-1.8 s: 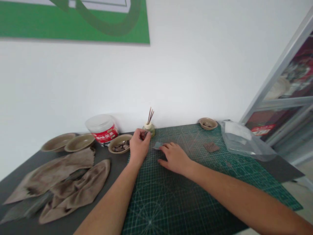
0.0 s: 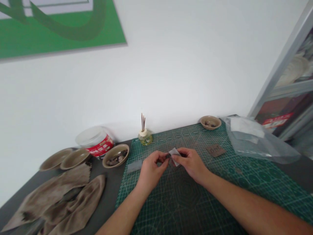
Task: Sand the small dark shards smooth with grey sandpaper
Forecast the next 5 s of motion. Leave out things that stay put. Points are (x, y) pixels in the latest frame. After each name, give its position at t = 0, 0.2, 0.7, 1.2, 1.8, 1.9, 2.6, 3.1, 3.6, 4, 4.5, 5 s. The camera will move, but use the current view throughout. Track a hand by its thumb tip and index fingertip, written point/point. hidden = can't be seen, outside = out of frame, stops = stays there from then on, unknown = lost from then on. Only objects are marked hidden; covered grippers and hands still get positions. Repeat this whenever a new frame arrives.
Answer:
grey sandpaper piece: (175, 156) (174, 152) (174, 152) (176, 150) (180, 147) (178, 149) (174, 152) stops
left hand: (168, 160)/(169, 159) (170, 161)/(171, 161) (170, 161)/(170, 161) (170, 162)/(169, 161) (169, 161)/(168, 158) (169, 159)/(167, 155) (171, 162)/(169, 161) (169, 165)/(168, 164) stops
right hand: (173, 157)/(173, 161) (174, 155)/(173, 161) (174, 155)/(170, 157) (175, 155)/(172, 159) (178, 151)/(175, 150) (177, 152)/(174, 152) (175, 156)/(172, 157) stops

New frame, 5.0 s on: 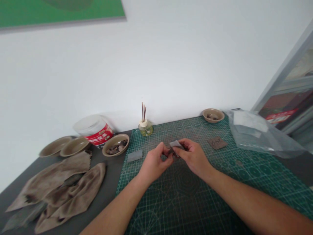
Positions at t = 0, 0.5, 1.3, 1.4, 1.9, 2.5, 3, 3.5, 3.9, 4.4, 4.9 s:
grey sandpaper piece: (175, 144) (180, 142) (173, 152) (170, 154) (169, 154) (171, 151) (175, 150) (171, 156) (178, 142) (177, 149) (174, 155)
small dark shard: (170, 151) (166, 145) (167, 148) (165, 150) (164, 152) (167, 149) (167, 146) (164, 151) (162, 146) (167, 148) (165, 151)
left hand: (171, 156)/(168, 156) (169, 149)/(169, 144) (169, 152)/(168, 153) (169, 152)/(168, 154) (168, 154)/(167, 153) (169, 153)/(168, 151) (169, 152)/(165, 152) (168, 153)/(166, 155) (166, 149)/(160, 146) (170, 151)/(167, 152) (169, 152)/(166, 156)
right hand: (175, 148)/(174, 147) (180, 145)/(179, 144) (178, 155)/(167, 143) (178, 155)/(167, 144) (177, 155)/(167, 143) (178, 156)/(168, 142) (179, 153)/(168, 141) (179, 157)/(165, 146) (181, 144)/(176, 135) (180, 153)/(173, 145) (180, 159)/(167, 148)

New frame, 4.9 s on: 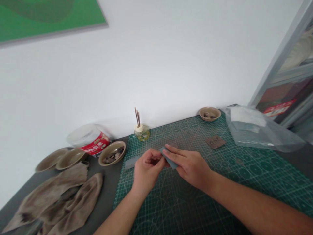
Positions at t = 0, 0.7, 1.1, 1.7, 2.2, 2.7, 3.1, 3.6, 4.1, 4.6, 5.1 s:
grey sandpaper piece: (170, 161) (170, 161) (171, 162) (170, 164) (175, 147) (177, 155) (176, 151) (177, 151) (169, 156) stops
left hand: (165, 158)/(162, 161) (165, 159)/(161, 161) (166, 161)/(160, 163) (165, 159)/(161, 161) (163, 156)/(159, 154) (168, 158)/(165, 157) (167, 160)/(164, 159) (165, 159)/(164, 157) (165, 158)/(162, 157) (166, 158)/(164, 157) (164, 155)/(161, 156)
right hand: (176, 164)/(162, 153) (176, 164)/(163, 152) (174, 165)/(163, 151) (178, 163)/(162, 154) (179, 150)/(172, 144) (172, 161)/(176, 160) (174, 156)/(174, 155) (172, 158)/(172, 154) (172, 162)/(163, 151) stops

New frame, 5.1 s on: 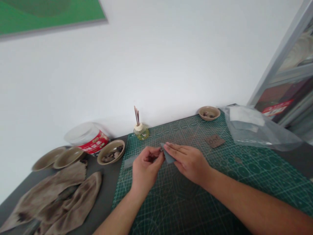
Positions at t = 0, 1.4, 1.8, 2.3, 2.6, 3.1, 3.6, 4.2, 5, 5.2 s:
grey sandpaper piece: (168, 156) (175, 148) (178, 145) (176, 145) (175, 152) (174, 152) (174, 151) stops
small dark shard: (161, 151) (163, 152) (162, 151) (165, 151) (166, 154) stops
left hand: (164, 154)/(160, 155) (166, 156)/(162, 156) (165, 155)/(163, 154) (168, 157)/(162, 156) (169, 159)/(167, 152) (170, 157)/(168, 155) stops
right hand: (174, 160)/(163, 149) (173, 154)/(173, 152) (174, 153)/(176, 152) (174, 154)/(171, 152) (173, 158)/(168, 155) (173, 158)/(168, 156) (172, 158)/(168, 156) stops

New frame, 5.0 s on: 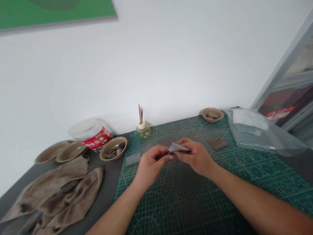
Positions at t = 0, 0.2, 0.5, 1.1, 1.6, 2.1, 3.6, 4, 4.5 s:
grey sandpaper piece: (178, 148) (178, 149) (178, 150) (177, 150) (179, 146) (178, 146) (178, 149) (177, 146) (170, 165)
small dark shard: (171, 153) (170, 155) (170, 155) (169, 150) (169, 149) (169, 149) (170, 151) (160, 146) (151, 143)
left hand: (172, 157)/(171, 154) (172, 158)/(172, 155) (173, 158)/(172, 155) (171, 156)/(167, 154) (169, 155)/(168, 152) (170, 154)/(168, 151) (170, 156)/(168, 157) (162, 149)/(159, 148) (154, 144)/(151, 143)
right hand: (175, 155)/(172, 155) (175, 155)/(173, 156) (175, 156)/(172, 156) (176, 154)/(170, 151) (177, 150)/(174, 152) (176, 151)/(172, 151) (176, 154)/(170, 150) (177, 151)/(175, 151) (175, 171)/(175, 171)

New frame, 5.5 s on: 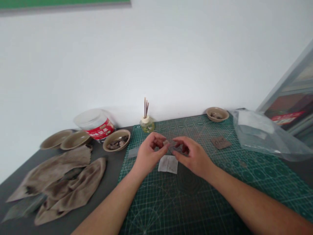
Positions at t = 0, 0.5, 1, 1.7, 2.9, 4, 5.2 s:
small dark shard: (169, 145) (169, 153) (164, 163) (163, 161) (162, 161) (163, 160) (164, 154)
left hand: (169, 146)/(165, 142) (168, 158)/(168, 154) (162, 171)/(163, 168) (161, 170)/(164, 165) (162, 171)/(165, 162) (162, 171)/(165, 162) (164, 159)/(164, 156)
right hand: (175, 153)/(172, 142) (175, 163)/(170, 158) (169, 171)/(168, 169) (172, 171)/(172, 170) (174, 172)/(172, 171) (171, 171)/(172, 170) (168, 163)/(166, 153)

